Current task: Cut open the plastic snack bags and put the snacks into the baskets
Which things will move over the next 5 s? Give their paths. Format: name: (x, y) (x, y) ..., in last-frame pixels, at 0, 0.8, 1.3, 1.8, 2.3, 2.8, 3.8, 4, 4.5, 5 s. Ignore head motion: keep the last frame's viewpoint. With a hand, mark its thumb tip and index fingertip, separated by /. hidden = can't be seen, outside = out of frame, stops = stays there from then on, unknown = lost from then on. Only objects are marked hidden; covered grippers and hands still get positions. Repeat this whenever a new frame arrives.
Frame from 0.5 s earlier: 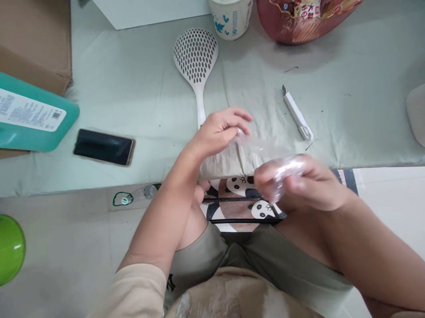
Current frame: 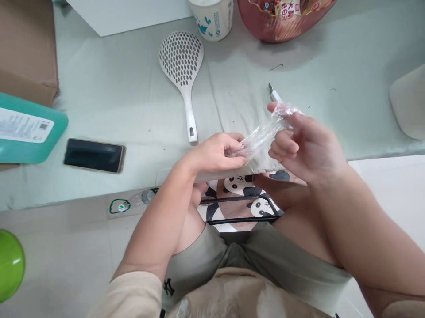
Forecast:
clear plastic wrap: (266, 133) (249, 141) (252, 129) (244, 131) (243, 136) (229, 121) (247, 118) stops
left hand: (247, 163)/(242, 168) (237, 117)/(244, 136) (247, 143)/(244, 150) (247, 151)/(256, 122) (256, 131)/(253, 137) (233, 109)/(231, 112) (245, 130)/(247, 117) (243, 128)/(244, 117) (242, 122)/(237, 124) (247, 122)/(241, 123)
right hand: (284, 110)/(264, 109) (254, 164)/(226, 151) (251, 158)/(234, 138) (245, 138)/(248, 148) (235, 135)/(237, 154) (257, 125)/(258, 117) (250, 117)/(258, 126) (255, 114)/(259, 124) (248, 120)/(255, 128) (244, 130)/(251, 127)

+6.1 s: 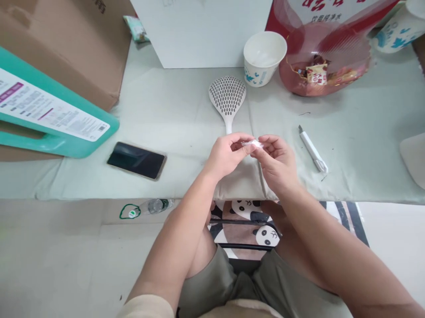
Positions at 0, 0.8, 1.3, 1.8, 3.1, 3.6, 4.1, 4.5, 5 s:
clear plastic wrap: (253, 144) (254, 107) hidden hidden hidden hidden hidden hidden hidden
white slotted spoon: (227, 100) (227, 100) (227, 100) (216, 114) (150, 22) (145, 39) (135, 27) (143, 43) (132, 48)
brown cocoa snack packets: hidden (132, 14) (132, 14) (132, 14) hidden hidden hidden hidden (91, 62)
left hand: (260, 146)/(257, 143) (223, 128)/(227, 136) (210, 129)/(218, 119) (185, 123)/(188, 120) (111, 130)/(127, 118) (103, 136)/(115, 116) (103, 135)/(108, 117) (105, 136)/(110, 116) (95, 138)/(103, 118)
right hand: (252, 146)/(258, 142) (258, 108)/(265, 110) (222, 152)/(228, 148) (215, 167)/(220, 161) (139, 46)/(135, 53) (142, 75)/(134, 76) (130, 65)/(123, 66) (148, 84)/(141, 82) (146, 96)/(141, 100)

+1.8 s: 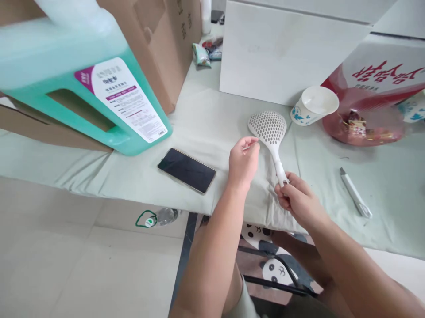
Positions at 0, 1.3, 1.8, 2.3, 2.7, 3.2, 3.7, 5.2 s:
white slotted spoon: (271, 140) (213, 52) (209, 64) (204, 53) (207, 67) (206, 70) (203, 65) (200, 89)
brown cocoa snack packets: (212, 44) hidden hidden hidden hidden (187, 77) (194, 82) (207, 123)
mint green snack packet: (201, 56) (201, 56) (201, 56) (201, 56) (201, 56) (201, 56) (201, 56) (188, 100)
left hand: (256, 144)/(259, 142) (186, 135)/(194, 126) (181, 140)/(190, 124) (180, 139)/(187, 124) (182, 140)/(189, 123) (180, 141)/(188, 125) (183, 139)/(192, 125) (185, 139)/(196, 134)
right hand: (278, 190)/(280, 186) (204, 68)/(200, 73) (204, 91)/(199, 92) (196, 81)/(192, 81) (207, 100)/(204, 97) (215, 112)/(212, 114) (204, 87)/(202, 87) (216, 116)/(214, 118)

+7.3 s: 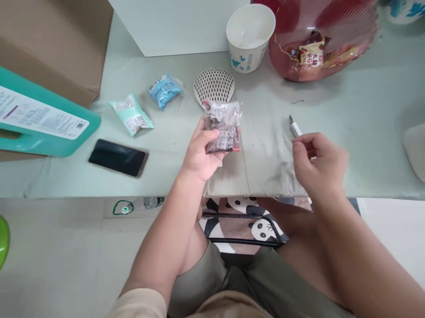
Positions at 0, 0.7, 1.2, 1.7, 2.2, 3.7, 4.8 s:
white utility knife: (297, 132) (292, 143) (278, 149) (272, 150) (259, 153) (322, 141) (322, 141)
brown cocoa snack packets: (223, 128) (251, 129) (253, 135) (255, 132) (243, 123) (259, 134) (256, 150)
clear plastic wrap: (224, 118) (257, 123) (256, 131) (259, 128) (245, 119) (262, 134) (250, 171)
left hand: (219, 129)/(221, 114) (260, 136)/(242, 102) (249, 132)/(250, 108) (261, 131)/(253, 109) (245, 119)/(238, 95) (259, 123)/(261, 112) (265, 132)/(272, 124)
right hand: (295, 147)/(292, 147) (284, 147)/(283, 152) (274, 146)/(266, 167) (267, 150)/(264, 168) (254, 158)/(257, 174) (272, 153)/(270, 148) (281, 147)/(279, 150)

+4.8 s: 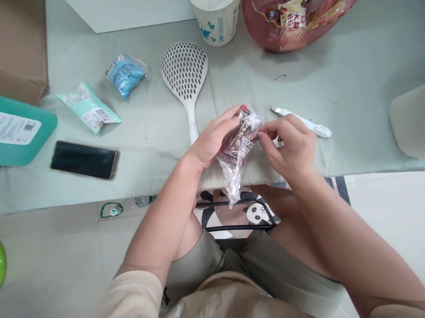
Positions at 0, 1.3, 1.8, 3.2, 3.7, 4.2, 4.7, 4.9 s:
brown cocoa snack packets: (240, 138) (244, 125) (234, 117) (241, 120) (235, 125) (235, 130) (235, 130) (230, 134)
clear plastic wrap: (236, 161) (251, 114) (252, 132) (252, 121) (252, 120) (246, 125) (241, 126) (242, 128)
left hand: (241, 117)/(250, 107) (246, 126)/(239, 98) (229, 106)/(232, 98) (244, 128)/(236, 90) (235, 155)/(239, 157) (207, 149)/(208, 156) (209, 130)/(204, 132) (223, 122)/(219, 120)
right hand: (261, 133)/(259, 137) (256, 138)/(265, 139) (272, 134)/(276, 138) (256, 146)/(254, 144) (257, 148)/(253, 147) (255, 149)/(250, 148) (250, 145)/(244, 143) (250, 144)/(245, 144)

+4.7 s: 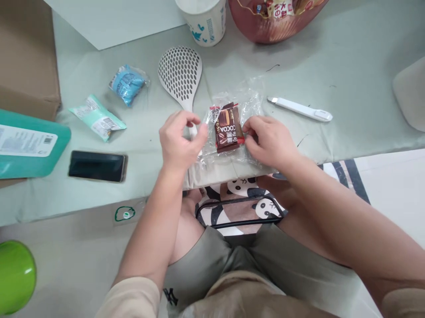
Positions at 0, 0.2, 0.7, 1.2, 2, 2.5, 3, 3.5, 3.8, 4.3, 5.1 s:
brown cocoa snack packets: (227, 127) (228, 128) (225, 129) (225, 129) (220, 132) (242, 104) (234, 90) outside stops
clear plastic wrap: (238, 119) (240, 121) (222, 130) (222, 131) (220, 139) (227, 140) (243, 142) (243, 142) (241, 124) (217, 111) (178, 134)
left hand: (207, 126)/(202, 128) (221, 117)/(217, 115) (174, 105)/(177, 112) (186, 107)/(180, 98) (199, 138)/(202, 129) (198, 134)/(198, 120) (257, 74)/(244, 69) outside (225, 103)/(221, 84) (163, 105)/(153, 112) (185, 126)/(184, 132)
right hand: (249, 137)/(244, 136) (249, 136)/(244, 136) (250, 137)/(245, 137) (239, 132)/(241, 121) (213, 137)/(220, 99) (242, 94)/(252, 68) (264, 70)/(252, 64) (262, 81)/(254, 88) (249, 92)/(243, 96) (246, 93)/(246, 86) (201, 147)/(193, 131)

